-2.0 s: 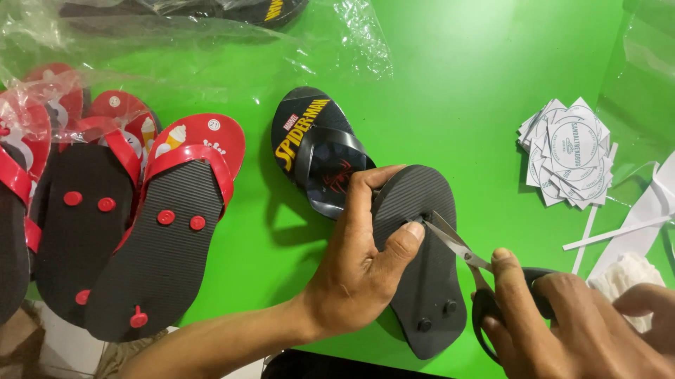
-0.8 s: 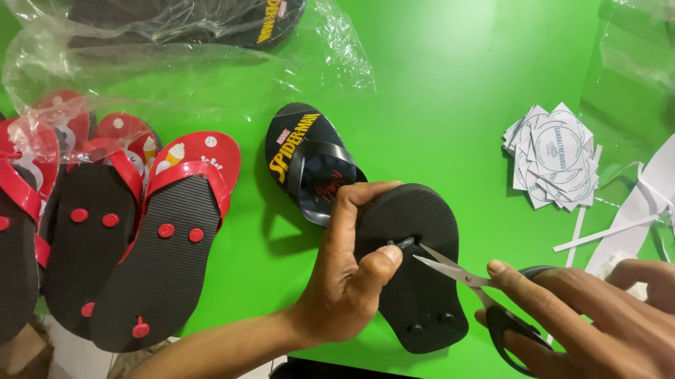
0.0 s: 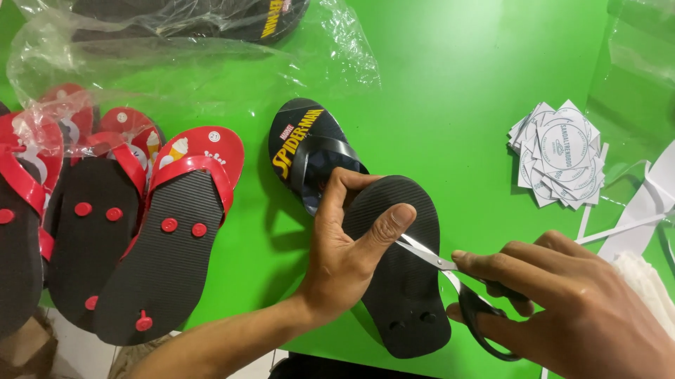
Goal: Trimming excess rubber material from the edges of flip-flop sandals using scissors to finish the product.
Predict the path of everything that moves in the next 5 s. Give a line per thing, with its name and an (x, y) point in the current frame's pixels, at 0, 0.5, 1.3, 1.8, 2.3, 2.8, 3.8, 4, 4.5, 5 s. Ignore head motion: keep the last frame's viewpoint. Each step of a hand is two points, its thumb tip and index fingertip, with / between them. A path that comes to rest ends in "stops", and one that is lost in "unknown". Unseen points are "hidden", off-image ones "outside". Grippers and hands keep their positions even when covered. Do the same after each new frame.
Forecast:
black-handled scissors: (451, 268) (442, 277) (457, 265) (449, 258) (447, 259) (447, 261) (446, 268) (444, 269) (449, 262) (506, 249)
left hand: (408, 212)/(383, 192) (406, 209)/(387, 196) (403, 208)/(381, 189) (394, 202)/(376, 190) (393, 201)/(378, 188) (391, 200)/(379, 188) (388, 203)/(374, 188) (382, 201)/(371, 187) (381, 197)/(370, 182) (378, 208)/(387, 175)
right hand: (469, 317)/(457, 263) (466, 308)/(449, 258) (463, 314)/(461, 258) (459, 311)/(452, 255) (453, 306)/(450, 257) (449, 307)/(449, 257) (440, 321)/(440, 270) (438, 313)/(442, 271) (449, 300)/(449, 261) (489, 298)/(509, 232)

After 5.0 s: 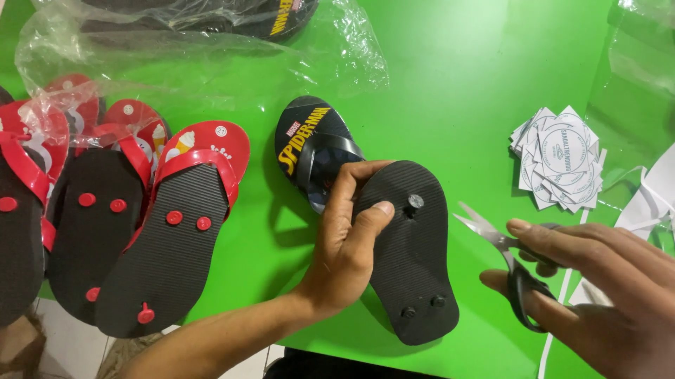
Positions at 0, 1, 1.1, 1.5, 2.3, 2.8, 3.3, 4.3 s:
black flip-flop with ribbed sole: (409, 254) (411, 255) (413, 258) (411, 250) (411, 259) (411, 263) (414, 263) (410, 272)
black-handled scissors: (508, 247) (476, 214) (466, 231) (475, 256) (499, 252) (501, 252) (511, 252) (513, 253)
left hand: (383, 205)/(393, 173) (407, 219)/(399, 160) (408, 221)/(401, 165) (441, 250)/(406, 168) (441, 256)/(413, 177) (443, 265)/(419, 182) (441, 264)/(423, 182) (441, 282)/(438, 192)
right hand: (490, 296)/(512, 231) (457, 230)/(470, 193) (451, 240)/(461, 216) (477, 279)/(466, 238) (532, 286)/(512, 230) (539, 285)/(507, 230) (541, 293)/(517, 239) (542, 290)/(507, 241)

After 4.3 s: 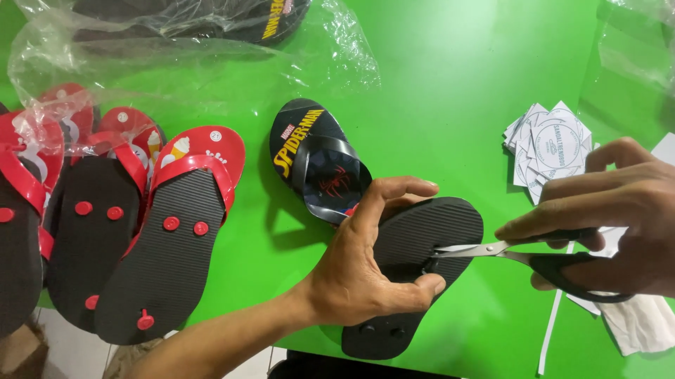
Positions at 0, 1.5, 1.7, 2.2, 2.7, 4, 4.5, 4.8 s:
black flip-flop with ribbed sole: (405, 272) (403, 268) (403, 265) (401, 263) (399, 262) (400, 257) (392, 258) (384, 239)
black-handled scissors: (508, 249) (485, 274) (480, 274) (475, 273) (501, 253) (480, 252) (483, 242) (461, 261)
left hand: (435, 280)/(430, 191) (431, 269)/(420, 186) (431, 265)/(416, 186) (430, 260)/(414, 182) (432, 260)/(414, 181) (429, 255)/(414, 180) (419, 225)/(395, 167) (390, 190)/(364, 151)
right hand: (538, 286)/(502, 238) (487, 324)/(481, 267) (479, 319)/(476, 267) (473, 320)/(472, 270) (538, 275)/(511, 219) (509, 275)/(492, 230) (483, 291)/(482, 236) (443, 298)/(437, 246)

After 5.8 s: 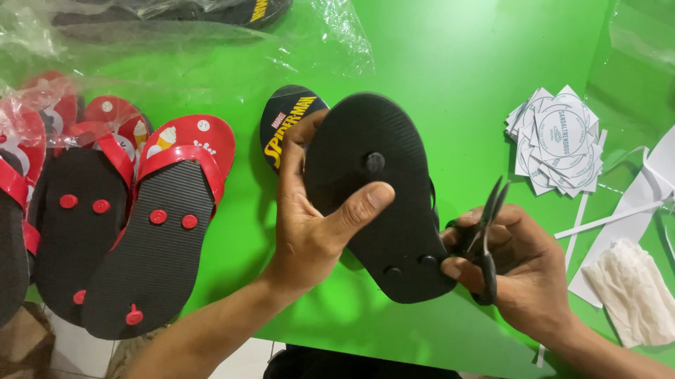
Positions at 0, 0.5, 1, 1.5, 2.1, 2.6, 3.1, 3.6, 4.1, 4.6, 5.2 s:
black flip-flop with ribbed sole: (388, 214) (401, 166) (384, 164) (390, 174) (386, 175) (381, 181) (379, 178) (387, 172) (387, 182) (381, 171) (387, 175)
black-handled scissors: (481, 240) (509, 292) (489, 297) (486, 286) (467, 283) (471, 284) (489, 290) (482, 291) (463, 277) (489, 301) (473, 278)
left hand: (383, 189)/(334, 119) (427, 247)/(421, 198) (428, 243)/(425, 215) (431, 250)/(414, 250) (428, 259)/(432, 232) (427, 258)/(431, 230) (430, 250)/(432, 223) (432, 255)/(428, 245) (431, 259)/(436, 233) (431, 264)/(439, 239) (434, 254)/(439, 232)
right hand: (449, 269)/(466, 226) (471, 315)/(498, 263) (503, 349)/(450, 319) (522, 341)/(457, 315) (434, 329)/(462, 268) (437, 326)/(466, 271) (498, 347)/(460, 318) (471, 352)/(451, 290) (430, 313)/(463, 264) (532, 368)/(460, 324) (443, 336)/(468, 268)

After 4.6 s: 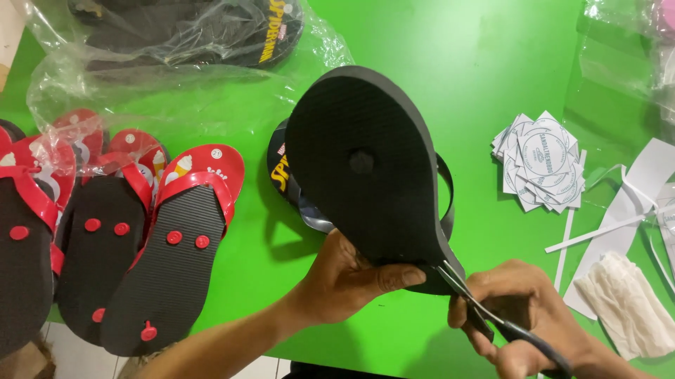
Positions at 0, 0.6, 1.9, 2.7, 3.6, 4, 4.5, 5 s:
black flip-flop with ribbed sole: (376, 192) (382, 195) (380, 189) (385, 183) (360, 201) (381, 193) stops
black-handled scissors: (477, 307) (465, 289) (468, 289) (470, 297) (455, 273) (472, 298) (466, 294) (457, 285)
left hand: (424, 274)/(431, 252) (425, 266)/(431, 246) (421, 265)/(432, 243) (411, 251)/(425, 216) (403, 251)/(406, 210) (412, 252)/(402, 255) (410, 252)/(421, 233) (406, 245)/(411, 231)
right hand: (513, 365)/(454, 332) (440, 346)/(461, 281) (441, 350)/(463, 281) (450, 352)/(447, 294) (435, 279)/(460, 259) (481, 353)/(456, 333) (454, 353)/(442, 299) (427, 311)/(465, 273)

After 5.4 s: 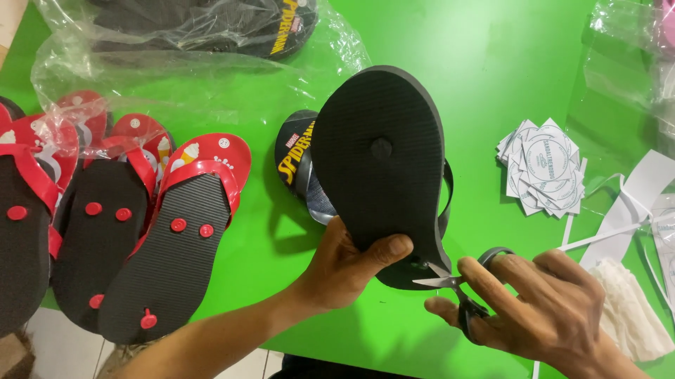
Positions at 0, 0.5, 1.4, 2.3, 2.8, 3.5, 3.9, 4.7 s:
black flip-flop with ribbed sole: (388, 187) (375, 183) (380, 185) (382, 180) (407, 186) (422, 187) (419, 184) (438, 206)
black-handled scissors: (460, 283) (475, 298) (458, 289) (472, 307) (476, 311) (479, 315) (473, 312) (475, 322)
left hand: (410, 238)/(420, 218) (412, 240)/(418, 226) (412, 241)/(422, 220) (414, 248)/(399, 260) (417, 259)/(400, 261) (415, 255)/(363, 255) (412, 248)/(376, 254) (417, 277)/(353, 268)
right hand: (426, 303)/(468, 270) (491, 352)/(457, 330) (425, 313)/(461, 279) (477, 355)/(454, 335) (488, 358)/(464, 345) (492, 370)/(472, 356) (506, 359)/(462, 353) (499, 367)/(460, 352)

